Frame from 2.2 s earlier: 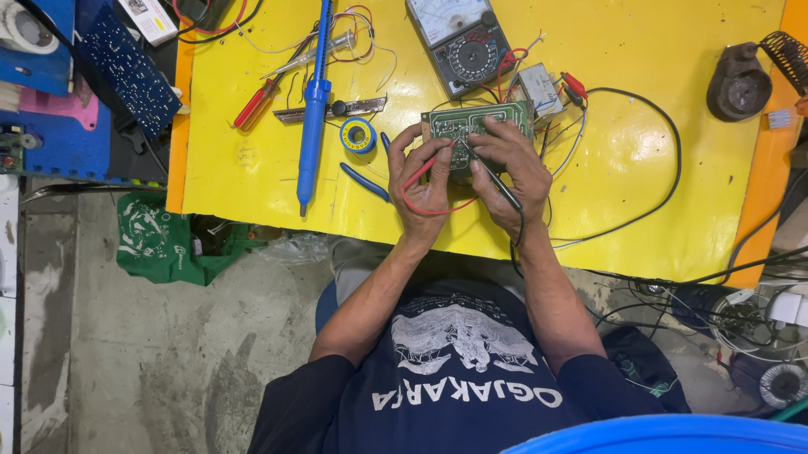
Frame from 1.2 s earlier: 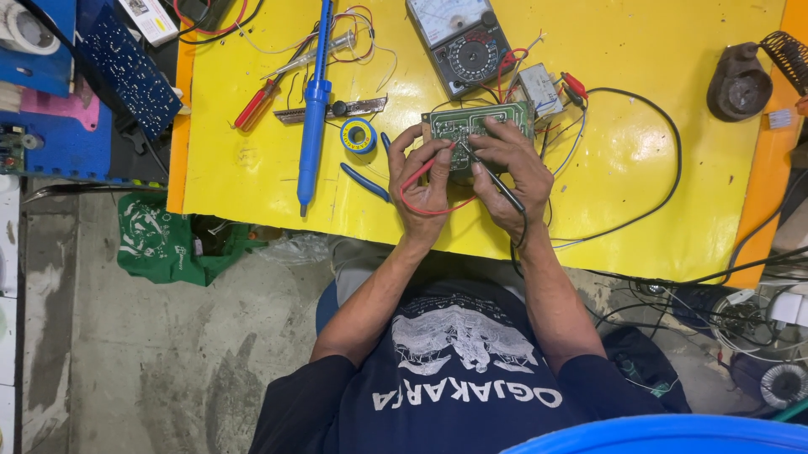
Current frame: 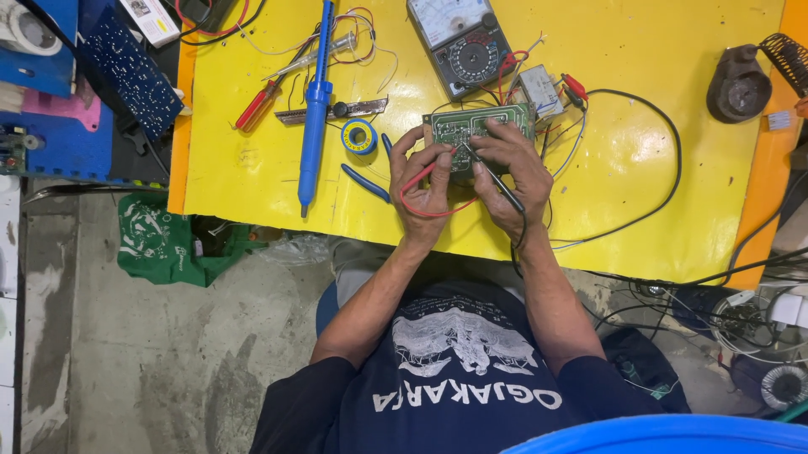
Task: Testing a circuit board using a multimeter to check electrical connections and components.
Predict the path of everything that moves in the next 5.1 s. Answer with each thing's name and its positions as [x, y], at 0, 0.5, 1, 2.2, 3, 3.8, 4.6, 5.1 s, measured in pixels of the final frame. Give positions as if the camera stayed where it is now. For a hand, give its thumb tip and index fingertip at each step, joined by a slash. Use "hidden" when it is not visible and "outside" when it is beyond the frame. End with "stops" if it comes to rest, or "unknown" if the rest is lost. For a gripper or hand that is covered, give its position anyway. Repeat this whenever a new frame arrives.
black multimeter probe: [499, 184] [499, 184] [499, 183] [499, 182] [521, 175] [507, 184] stops
right hand: [478, 165]/[482, 154] [478, 165]/[481, 153] [477, 164]/[482, 153] [476, 162]/[479, 150] [501, 154]/[506, 144] [485, 165]/[490, 152] stops

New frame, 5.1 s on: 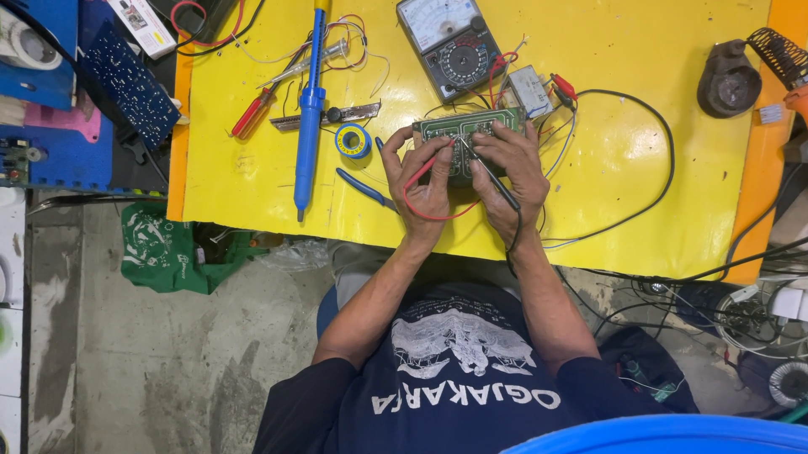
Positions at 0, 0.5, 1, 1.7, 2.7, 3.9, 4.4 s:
red multimeter probe: [424, 166] [424, 167] [418, 162] [413, 143] [411, 153] [398, 141] [392, 146]
black multimeter probe: [496, 182] [496, 181] [497, 180] [499, 175] [497, 175] [490, 191] [487, 160]
left hand: [451, 154]/[448, 143] [449, 153]/[447, 143] [441, 145]/[442, 135] [440, 128]/[440, 123] [437, 134]/[439, 131] [414, 125]/[417, 114] [408, 129]/[409, 119]
right hand: [472, 164]/[479, 151] [472, 164]/[478, 152] [472, 161]/[477, 149] [473, 151]/[478, 141] [472, 155]/[477, 142] [469, 167]/[475, 155] [456, 139]/[461, 125]

